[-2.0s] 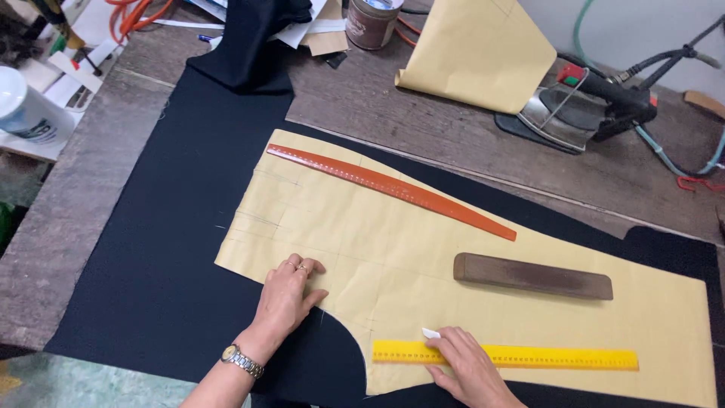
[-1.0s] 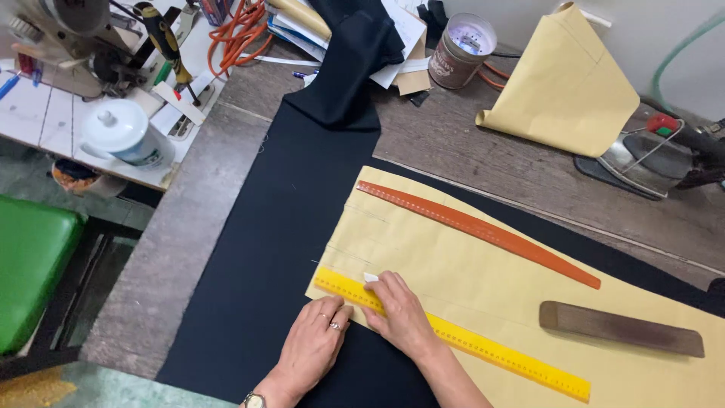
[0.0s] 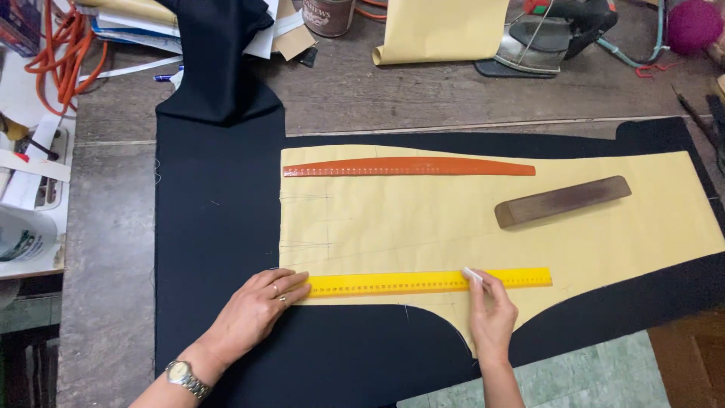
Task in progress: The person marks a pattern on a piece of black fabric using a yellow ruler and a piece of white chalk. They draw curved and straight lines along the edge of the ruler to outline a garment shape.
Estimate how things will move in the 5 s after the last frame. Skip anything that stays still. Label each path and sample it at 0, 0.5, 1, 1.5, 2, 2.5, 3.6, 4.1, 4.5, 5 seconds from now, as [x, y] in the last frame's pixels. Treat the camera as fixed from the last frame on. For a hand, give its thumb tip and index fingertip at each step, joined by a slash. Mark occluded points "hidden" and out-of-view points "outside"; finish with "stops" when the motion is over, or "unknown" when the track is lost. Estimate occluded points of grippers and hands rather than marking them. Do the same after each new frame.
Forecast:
yellow straight ruler: [424, 282] [412, 290] [408, 293] [407, 295] stops
white tailor's chalk: [472, 275] [457, 288] [454, 292] stops
left hand: [288, 304]/[310, 287] [269, 308]/[285, 289] [263, 309]/[277, 289] [264, 310]/[277, 290] [263, 310]/[277, 291] [265, 310]/[276, 291] [264, 312]/[276, 294] [265, 312]/[276, 293] [269, 308]/[276, 295] [280, 307]/[311, 302]
right hand: [472, 280]/[471, 273] [458, 291]/[452, 281] [454, 294]/[450, 286] stops

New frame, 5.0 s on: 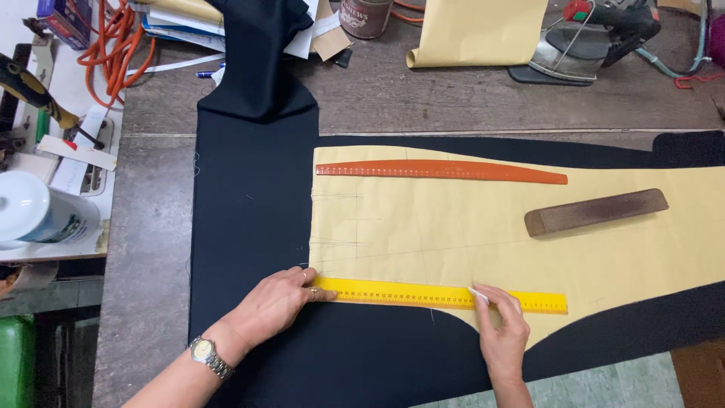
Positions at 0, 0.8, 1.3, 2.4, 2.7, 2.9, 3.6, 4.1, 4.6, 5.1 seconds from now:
yellow straight ruler: [434, 296] [433, 295] [431, 294] [431, 296] [431, 294] [429, 294] [421, 293] [397, 292] [330, 290] [330, 290]
white tailor's chalk: [478, 295] [428, 309] [407, 307] hidden hidden hidden [427, 272] [390, 192] [355, 122] [316, 132]
left hand: [305, 296]/[335, 293] [300, 290]/[344, 292] [307, 290]/[347, 291] [312, 293]/[337, 291] [317, 300]/[343, 293] [325, 298]/[345, 291] [342, 296]/[348, 292] [373, 287]/[367, 259] [387, 201]/[366, 167] [356, 177]/[335, 151]
right hand: [477, 297]/[474, 290] [431, 313]/[429, 308] [411, 312]/[410, 307] [309, 302]/[308, 301] [290, 300]/[292, 306] [284, 311]/[280, 311] [431, 274]/[428, 275] [392, 193]/[387, 195] [357, 121]/[355, 122] [315, 130]/[316, 134]

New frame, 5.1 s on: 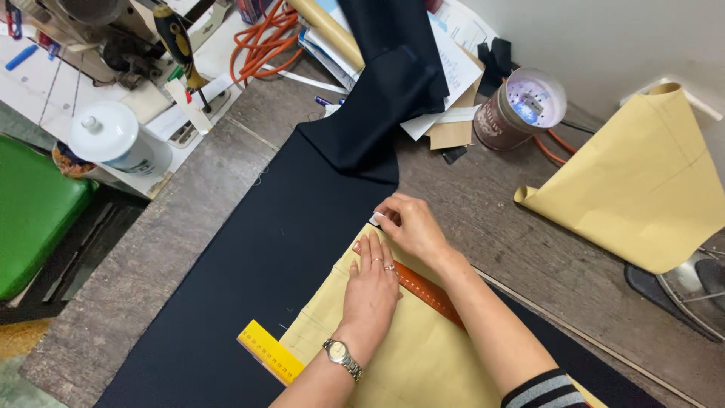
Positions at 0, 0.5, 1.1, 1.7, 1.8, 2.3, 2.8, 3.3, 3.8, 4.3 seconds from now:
white tailor's chalk: [376, 218] [370, 215] [383, 221] [369, 219] [369, 220] [420, 247] [362, 220] hidden hidden hidden
left hand: [388, 277]/[384, 241] [399, 296]/[383, 245] [396, 295]/[387, 247] [397, 296]/[390, 253] [396, 297]/[390, 254] [395, 296]/[389, 248] [392, 280]/[389, 245] [387, 278]/[389, 246] stops
right hand: [376, 216]/[376, 219] [371, 218]/[372, 216] [386, 224]/[383, 220] [371, 221]/[371, 217] [372, 223]/[372, 218] [422, 249]/[423, 246] [371, 217]/[371, 217] [373, 218]/[372, 221] [367, 226]/[367, 231] [369, 222]/[366, 229]

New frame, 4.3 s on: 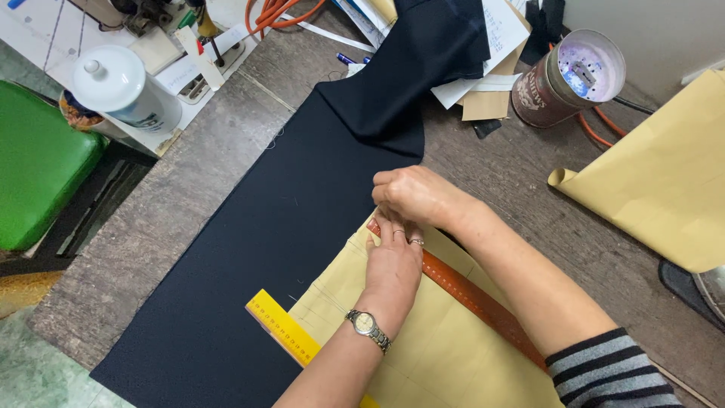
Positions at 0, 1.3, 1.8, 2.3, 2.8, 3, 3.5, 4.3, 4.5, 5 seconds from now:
white tailor's chalk: hidden [434, 217] [426, 215] [425, 215] [425, 214] [425, 214] [426, 213] [472, 242] [505, 275] [555, 340]
left hand: [406, 257]/[411, 230] [414, 276]/[432, 241] [407, 270]/[440, 249] [406, 269]/[439, 252] [407, 268]/[442, 249] [407, 268]/[442, 248] [405, 268]/[442, 247] [403, 270]/[443, 246] [403, 269]/[442, 246] [406, 270]/[426, 240]
right hand: [391, 200]/[387, 207] [439, 216]/[436, 211] [430, 218]/[429, 212] [429, 218]/[430, 217] [442, 227]/[443, 228] [455, 235]/[456, 237] [430, 213]/[430, 213] [475, 251]/[478, 252] [507, 278]/[508, 279] [559, 346]/[561, 341]

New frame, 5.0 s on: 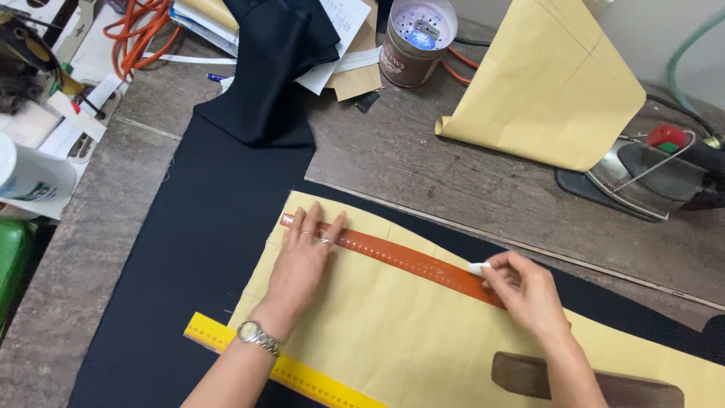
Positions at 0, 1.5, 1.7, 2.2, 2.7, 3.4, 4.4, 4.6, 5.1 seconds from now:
yellow straight ruler: [310, 382] [342, 395] [328, 394] [329, 393] [327, 389] [326, 388] [331, 383] stops
white tailor's chalk: [478, 269] [246, 316] [245, 317] [207, 348] [191, 362] hidden hidden hidden hidden
left hand: [330, 251]/[340, 218] [341, 386]/[317, 343] [310, 377]/[281, 347] [292, 373]/[266, 340] [288, 374]/[266, 333] [287, 368]/[265, 331] [285, 371]/[274, 333] [282, 363]/[274, 328] [286, 360]/[276, 326]
right hand: [481, 272]/[483, 268] [248, 313]/[249, 314] [246, 312]/[250, 315] [208, 346]/[209, 347] [189, 360]/[205, 358] [228, 327]/[223, 329] [227, 329]/[228, 330] [229, 322]/[230, 320] [232, 296]/[241, 303]

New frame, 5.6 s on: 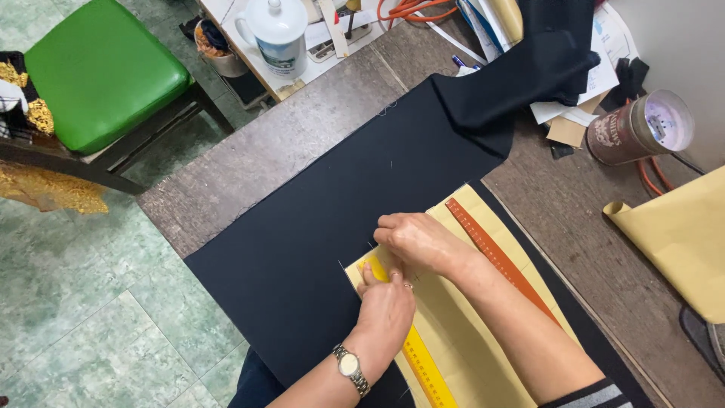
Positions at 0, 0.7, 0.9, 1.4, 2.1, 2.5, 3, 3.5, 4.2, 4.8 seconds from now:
left hand: [394, 301]/[402, 284] [392, 298]/[402, 259] [389, 299]/[404, 259] [395, 296]/[405, 255] [397, 299]/[405, 264] [396, 300]/[406, 268] [398, 303]/[404, 266] [395, 300]/[404, 265] [399, 300]/[403, 268] [395, 298]/[401, 274]
right hand: [407, 254]/[401, 249] [394, 231]/[397, 235] [394, 227]/[397, 231] [389, 230]/[394, 233] [393, 223]/[396, 225] [388, 234]/[391, 238] [380, 227]/[385, 230] [388, 234]/[392, 238] [384, 232]/[390, 233] [403, 230]/[404, 234]

